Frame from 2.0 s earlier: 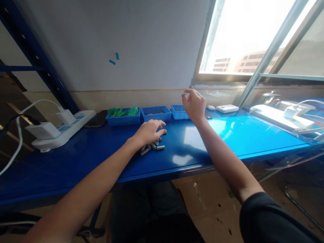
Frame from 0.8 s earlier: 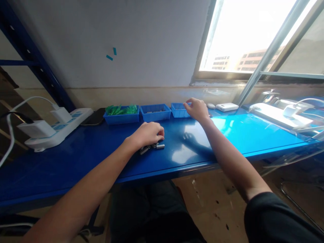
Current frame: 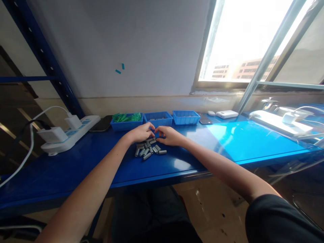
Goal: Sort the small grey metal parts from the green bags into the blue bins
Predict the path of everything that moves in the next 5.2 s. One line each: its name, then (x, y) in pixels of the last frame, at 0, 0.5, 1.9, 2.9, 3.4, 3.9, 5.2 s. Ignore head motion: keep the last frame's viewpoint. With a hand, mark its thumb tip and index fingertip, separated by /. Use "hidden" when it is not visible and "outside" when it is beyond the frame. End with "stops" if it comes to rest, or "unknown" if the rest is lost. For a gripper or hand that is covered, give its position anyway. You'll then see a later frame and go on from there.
left hand: (152, 134)/(154, 131) (147, 136)/(148, 135) (155, 120)/(150, 119) (152, 129)/(149, 132) (155, 138)/(152, 136) (156, 123)/(149, 118) (160, 141)/(159, 138)
right hand: (157, 140)/(154, 135) (159, 139)/(156, 139) (157, 127)/(152, 124) (160, 125)/(160, 118) (167, 106)/(167, 103) (156, 126)/(152, 125) (169, 108)/(169, 105)

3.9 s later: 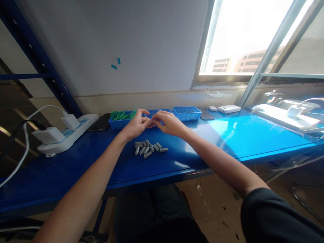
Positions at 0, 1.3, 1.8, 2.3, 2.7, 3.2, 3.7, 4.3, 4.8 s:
pile of grey metal cylinders: (149, 148) (149, 148) (149, 148) (149, 148) (149, 148) (146, 147) (150, 135) (144, 139) (144, 139)
left hand: (155, 120)/(149, 115) (161, 139)/(159, 135) (149, 129)/(148, 133) (159, 140)/(158, 139) (154, 120)/(148, 115) (160, 146)/(154, 136) (155, 135)/(158, 132) (148, 130)/(146, 132) (147, 133)/(144, 135)
right hand: (156, 123)/(152, 123) (169, 104)/(169, 101) (153, 134)/(154, 133) (162, 113)/(162, 112) (154, 117)/(153, 118) (160, 121)/(159, 120) (164, 134)/(160, 134) (155, 125)/(154, 122) (153, 131)/(155, 132)

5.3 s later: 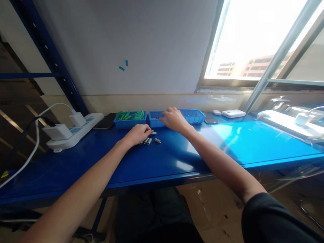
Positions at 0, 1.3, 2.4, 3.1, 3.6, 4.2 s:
left hand: (152, 129)/(151, 133) (156, 113)/(156, 112) (151, 119)/(150, 118) (149, 106)/(149, 96) (161, 133)/(161, 128) (158, 133)/(158, 132)
right hand: (161, 117)/(161, 114) (159, 143)/(155, 141) (158, 114)/(156, 112) (155, 128)/(153, 126) (168, 122)/(170, 118) (193, 83)/(190, 80)

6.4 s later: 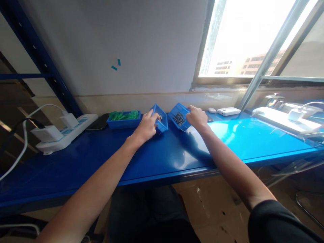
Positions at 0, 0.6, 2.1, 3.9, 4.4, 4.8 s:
blue plastic bin: (159, 119) (161, 119) (159, 118) (160, 110) (157, 111) (157, 113)
blue plastic bin: (180, 117) (179, 118) (179, 118) (184, 109) (181, 112) (181, 113)
pile of grey metal cylinders: (158, 119) hidden (169, 127) (170, 133) stops
left hand: (155, 125)/(159, 122) (159, 127)/(167, 119) (165, 129)/(159, 114) (152, 106)/(147, 100) (155, 115)/(157, 113) (152, 118)/(160, 114)
right hand: (190, 116)/(187, 110) (187, 115)/(183, 110) (178, 115)/(182, 110) (191, 101)/(197, 101) (184, 103)/(187, 102) (175, 111)/(177, 116)

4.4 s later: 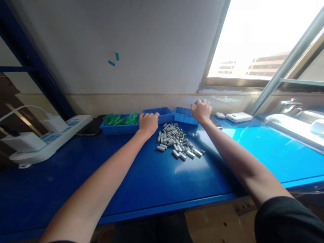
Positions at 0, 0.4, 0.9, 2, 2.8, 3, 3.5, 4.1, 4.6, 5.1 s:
blue plastic bin: (159, 115) (159, 118) (159, 120) (159, 122) stops
blue plastic bin: (186, 116) (187, 118) (190, 120) (190, 121) (193, 122) stops
bunch of small green bags: (121, 119) (121, 119) (121, 119) (121, 119) (121, 119) (123, 120) (127, 120) (153, 142) (149, 149) (149, 149)
left hand: (157, 120)/(159, 116) (153, 123)/(162, 117) (153, 127)/(161, 120) (158, 126)/(162, 121) (137, 105)/(122, 100) unknown
right hand: (190, 106)/(194, 106) (180, 116)/(181, 121) (182, 118)/(183, 121) (176, 125)/(174, 117) (174, 126)/(175, 118) stops

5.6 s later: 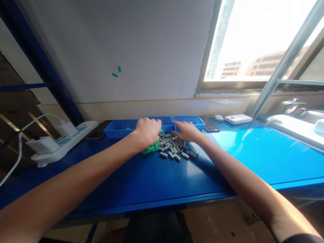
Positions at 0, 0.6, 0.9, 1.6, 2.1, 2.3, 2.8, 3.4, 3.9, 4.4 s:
blue plastic bin: (122, 129) (122, 129) (122, 129) (122, 129) (126, 124) (127, 124) (122, 128) (119, 131) stops
small handful of green bags: (158, 134) (152, 141) stops
left hand: (156, 134)/(156, 126) (139, 116)/(132, 120) (133, 123)/(129, 123) (149, 132)/(152, 123) (141, 126)/(141, 117) (142, 126)/(144, 118) (144, 130)/(143, 122) (143, 131)/(142, 123) (146, 131)/(141, 123) (144, 130)/(140, 122)
right hand: (173, 130)/(172, 120) (173, 131)/(172, 121) (172, 131)/(173, 120) (170, 128)/(171, 121) (168, 127)/(169, 121) (169, 126)/(168, 121) (169, 127)/(169, 123) (169, 127)/(169, 125) (172, 122)/(172, 125) (164, 133)/(168, 136)

